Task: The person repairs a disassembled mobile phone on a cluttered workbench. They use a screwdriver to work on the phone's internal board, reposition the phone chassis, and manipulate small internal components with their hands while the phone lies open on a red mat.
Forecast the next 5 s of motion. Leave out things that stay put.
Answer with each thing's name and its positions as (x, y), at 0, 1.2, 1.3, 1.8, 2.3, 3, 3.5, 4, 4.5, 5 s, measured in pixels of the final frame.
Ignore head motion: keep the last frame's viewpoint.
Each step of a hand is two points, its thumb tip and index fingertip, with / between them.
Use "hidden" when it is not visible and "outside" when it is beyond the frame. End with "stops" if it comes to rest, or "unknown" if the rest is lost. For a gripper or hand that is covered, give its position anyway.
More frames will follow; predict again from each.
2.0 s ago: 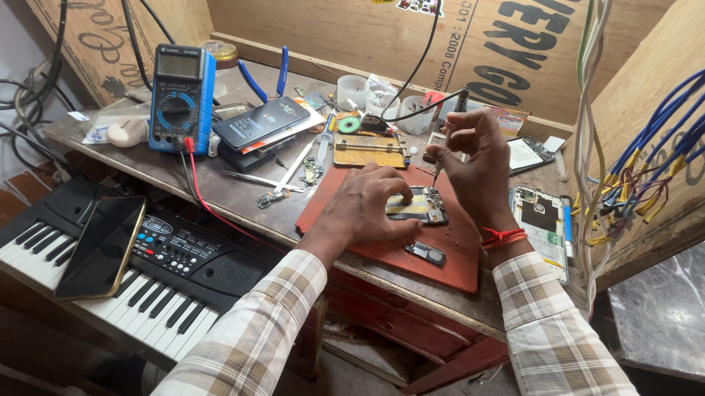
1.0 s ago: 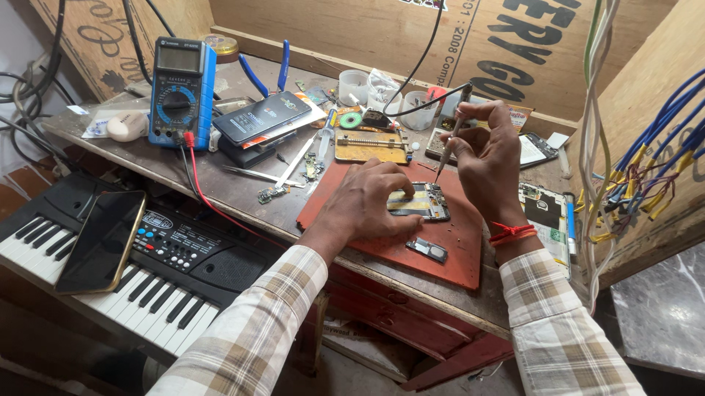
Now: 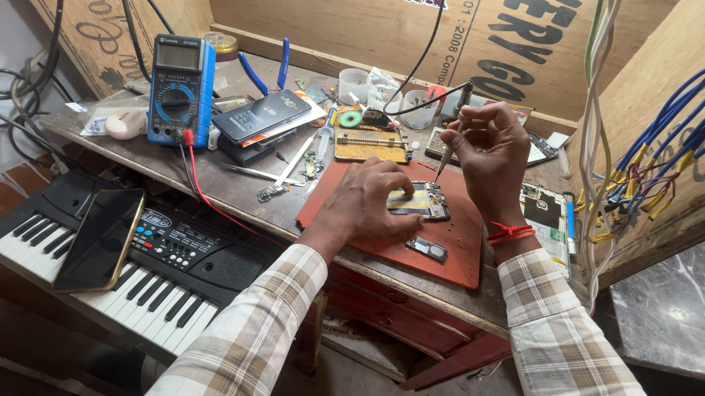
precision screwdriver with pink cap: (448, 148) (452, 149) (453, 149) (452, 148) (463, 141) (445, 167) (444, 168) (448, 161) (454, 166) (447, 170)
right hand: (448, 129)/(465, 118) (455, 127)/(469, 117) (460, 124)/(471, 114) (452, 135)/(469, 108) (465, 134)/(483, 98) (435, 175)/(434, 159) (438, 173)/(433, 160) (438, 175)/(440, 161) (448, 179)/(446, 164) (444, 178)/(439, 165)

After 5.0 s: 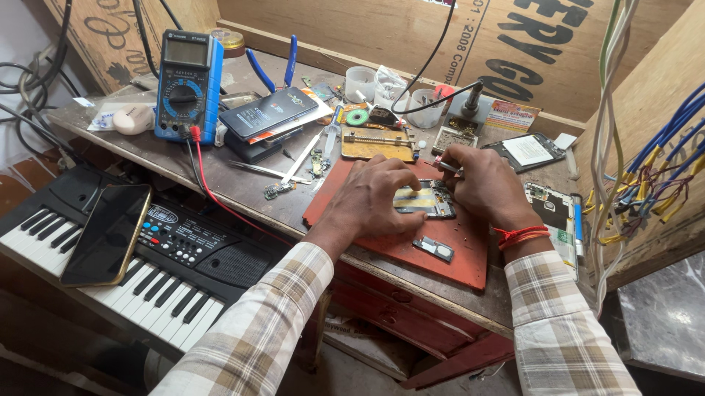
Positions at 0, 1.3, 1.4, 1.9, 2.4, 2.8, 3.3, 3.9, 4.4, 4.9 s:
precision screwdriver with pink cap: (453, 169) (463, 200) (463, 200) (473, 170) (464, 173) (464, 173) (471, 145) (477, 151) (463, 144) (437, 162)
open phone chassis with yellow strips: (416, 201) (407, 186) (407, 186) (409, 185) (405, 195) (410, 206) stops
left hand: (417, 219)/(412, 193) (412, 194)/(398, 181) (411, 194)/(397, 182) (390, 176)/(386, 176) (384, 165)/(386, 171) (388, 165)/(397, 162) (392, 177)/(392, 168) (388, 176)/(392, 171) (382, 163)/(391, 154) (391, 165)/(391, 163)
right hand: (450, 178)/(445, 165) (454, 222)/(465, 220) (453, 221)/(461, 220) (459, 186)/(467, 179) (449, 198)/(451, 169) (450, 187)/(451, 169) (473, 141)/(464, 144) (481, 124)/(489, 107) (475, 124)/(490, 110) (446, 146)/(458, 130)

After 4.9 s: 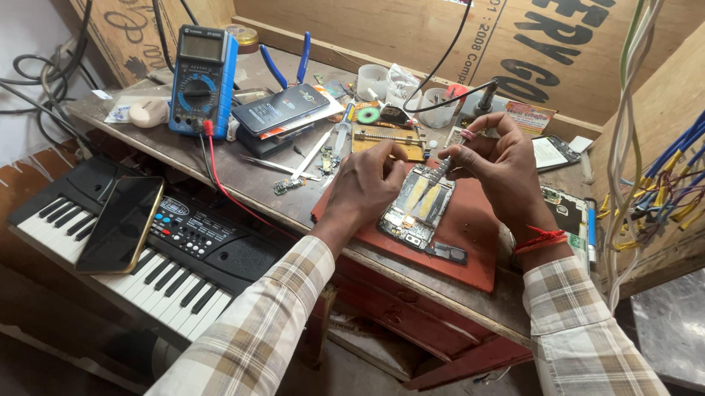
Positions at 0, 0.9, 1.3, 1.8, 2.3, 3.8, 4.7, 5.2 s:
precision screwdriver with pink cap: (447, 162) (451, 163) (452, 161) (454, 163) (455, 162) (437, 169) (440, 178) (456, 188)
left hand: (400, 163)/(401, 162) (389, 204)/(390, 207) (384, 205)/(379, 200) (388, 209)/(384, 201) (385, 209)/(378, 202) (385, 203)/(390, 201) stops
right hand: (457, 146)/(469, 130) (464, 138)/(478, 124) (465, 138)/(478, 124) (467, 139)/(481, 124) (468, 138)/(482, 124) (447, 153)/(452, 127) (433, 176)/(432, 160) (441, 202)/(432, 197)

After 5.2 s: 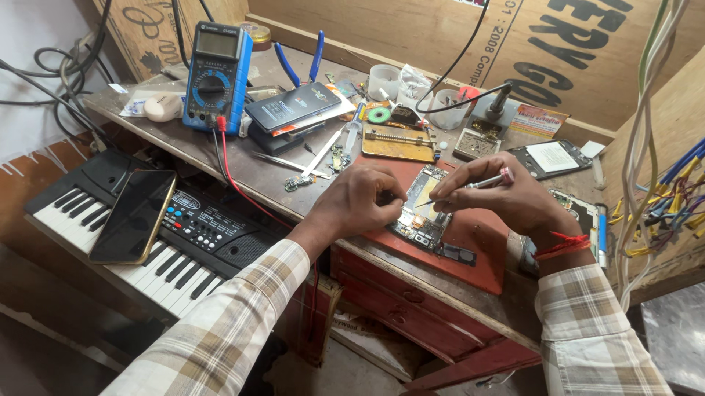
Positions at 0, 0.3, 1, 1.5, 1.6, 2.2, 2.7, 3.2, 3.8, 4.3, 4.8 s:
precision screwdriver with pink cap: (465, 189) (463, 192) (460, 190) (462, 190) (461, 190) (463, 198) (460, 208) (457, 211) (451, 216) stops
right hand: (450, 203)/(441, 198) (449, 204)/(440, 197) (448, 200)/(441, 194) (447, 201)/(440, 194) (447, 203)/(440, 195) (449, 215)/(433, 199) (472, 208)/(443, 206) (468, 218)/(463, 210) (455, 223)/(462, 221) (448, 237)/(454, 225) (455, 229)/(450, 221)

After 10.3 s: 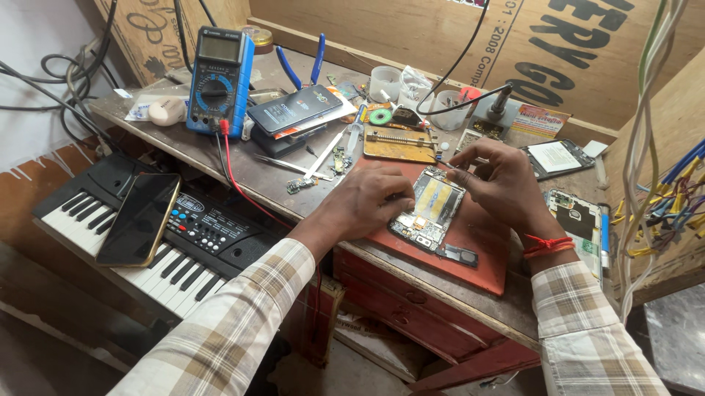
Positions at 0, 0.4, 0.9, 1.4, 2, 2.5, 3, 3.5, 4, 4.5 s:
precision screwdriver with pink cap: (463, 173) (464, 156) (451, 189) (474, 215) (469, 222) (469, 225) (470, 223) (471, 222) (472, 224) (479, 224)
left hand: (411, 204)/(406, 200) (410, 204)/(404, 199) (414, 234)/(408, 201) (421, 251)/(420, 213) (421, 250)/(425, 225) (422, 253)/(424, 228) stops
right hand: (448, 176)/(453, 169) (465, 152)/(474, 152) (441, 197)/(432, 182) (465, 228)/(455, 215) (459, 233)/(449, 222) (453, 240)/(448, 231) (454, 238)/(452, 228) (462, 232)/(458, 227) (455, 239)/(460, 233) (456, 242)/(455, 235)

